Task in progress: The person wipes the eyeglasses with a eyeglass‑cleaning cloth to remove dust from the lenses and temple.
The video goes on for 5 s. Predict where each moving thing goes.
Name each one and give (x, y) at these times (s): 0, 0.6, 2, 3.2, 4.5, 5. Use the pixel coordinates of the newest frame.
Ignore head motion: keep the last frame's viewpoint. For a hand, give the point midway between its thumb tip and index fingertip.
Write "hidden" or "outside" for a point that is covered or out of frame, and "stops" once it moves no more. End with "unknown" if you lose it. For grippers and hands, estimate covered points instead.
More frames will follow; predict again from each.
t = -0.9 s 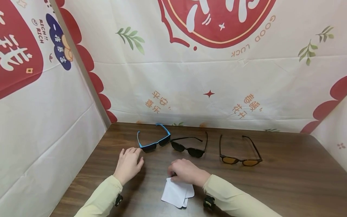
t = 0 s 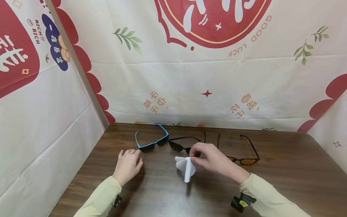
white cleaning cloth: (186, 168) (206, 165) (219, 170) (200, 160) (202, 154) (201, 159)
blue-framed sunglasses: (155, 143) (155, 143) (152, 143) (184, 139) (200, 136) (200, 135)
left hand: (147, 156) (148, 156) (146, 154) (178, 153) (197, 153) (196, 153)
right hand: (196, 159) (208, 154) (220, 157) (202, 149) (203, 145) (204, 152)

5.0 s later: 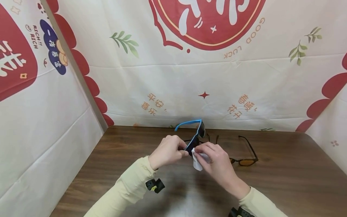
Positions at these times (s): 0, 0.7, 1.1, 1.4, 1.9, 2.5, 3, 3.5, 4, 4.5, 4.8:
white cleaning cloth: (198, 160) (201, 157) (202, 165) (206, 158) (200, 164) (209, 159) (199, 167) (206, 165) (206, 164) (202, 171) (210, 167)
blue-framed sunglasses: (197, 136) (200, 139) (199, 140) (201, 145) (205, 142) (202, 145) (203, 145) (204, 146) (208, 147) (205, 146) (205, 151)
left hand: (194, 154) (196, 158) (194, 158) (196, 164) (199, 159) (195, 162) (195, 161) (197, 162) (200, 164) (198, 163) (197, 167)
right hand: (201, 152) (201, 149) (203, 156) (208, 148) (202, 154) (210, 151) (200, 159) (210, 156) (209, 156) (206, 162) (213, 158)

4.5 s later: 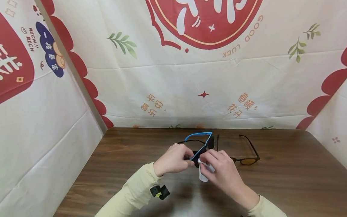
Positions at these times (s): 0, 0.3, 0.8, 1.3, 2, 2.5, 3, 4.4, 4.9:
white cleaning cloth: (204, 171) (211, 167) (220, 162) (220, 160) (218, 163) (222, 158) (217, 163) (220, 162) (222, 157)
blue-framed sunglasses: (205, 146) (206, 151) (206, 156) (207, 157) (206, 155) (207, 157) stops
left hand: (199, 164) (198, 167) (196, 173) (197, 173) (197, 172) (198, 173) (199, 172) (197, 173) (198, 175)
right hand: (207, 162) (214, 158) (226, 148) (222, 148) (224, 154) (225, 147) (220, 155) (224, 152) (224, 147)

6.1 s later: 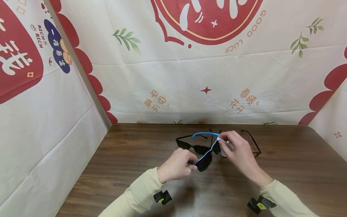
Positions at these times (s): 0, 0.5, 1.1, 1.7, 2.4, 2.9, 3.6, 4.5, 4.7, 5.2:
white cleaning cloth: (224, 148) (222, 153) (230, 151) (222, 160) (211, 163) (208, 163) (205, 163) (206, 160) (205, 158) (199, 156)
blue-framed sunglasses: (210, 151) (209, 150) (211, 152) (206, 130) (194, 117) (197, 127) (203, 138) (209, 145) (209, 144) (208, 140)
left hand: (202, 168) (202, 167) (202, 168) (199, 142) (187, 130) (191, 139) (193, 152) (201, 160) (202, 159) (201, 155)
right hand: (225, 140) (219, 149) (233, 142) (229, 152) (216, 156) (213, 155) (210, 155) (207, 146) (207, 146) (202, 150)

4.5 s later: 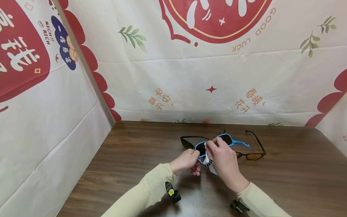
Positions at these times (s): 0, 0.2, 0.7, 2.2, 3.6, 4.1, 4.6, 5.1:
white cleaning cloth: (210, 160) (210, 158) (204, 156) (212, 147) (211, 151) (205, 150) (212, 153) (206, 150)
blue-framed sunglasses: (213, 145) (213, 144) (212, 140) (217, 142) (220, 146) (220, 145) (220, 147) (221, 148)
right hand: (212, 146) (212, 145) (206, 150) (218, 148) (217, 146) (212, 151) (218, 149) (213, 150)

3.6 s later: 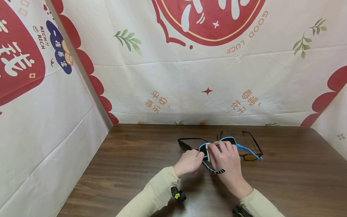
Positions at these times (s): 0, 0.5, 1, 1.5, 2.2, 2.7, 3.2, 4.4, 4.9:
white cleaning cloth: (208, 152) (202, 151) (209, 154) (203, 151) (209, 154) (217, 155) (220, 160) (219, 158) (220, 163)
blue-framed sunglasses: (217, 147) (217, 146) (217, 148) (218, 149) (215, 150) (213, 151) stops
right hand: (214, 147) (208, 152) (215, 150) (210, 151) (216, 156) (226, 148) (230, 146) (228, 145) (225, 150)

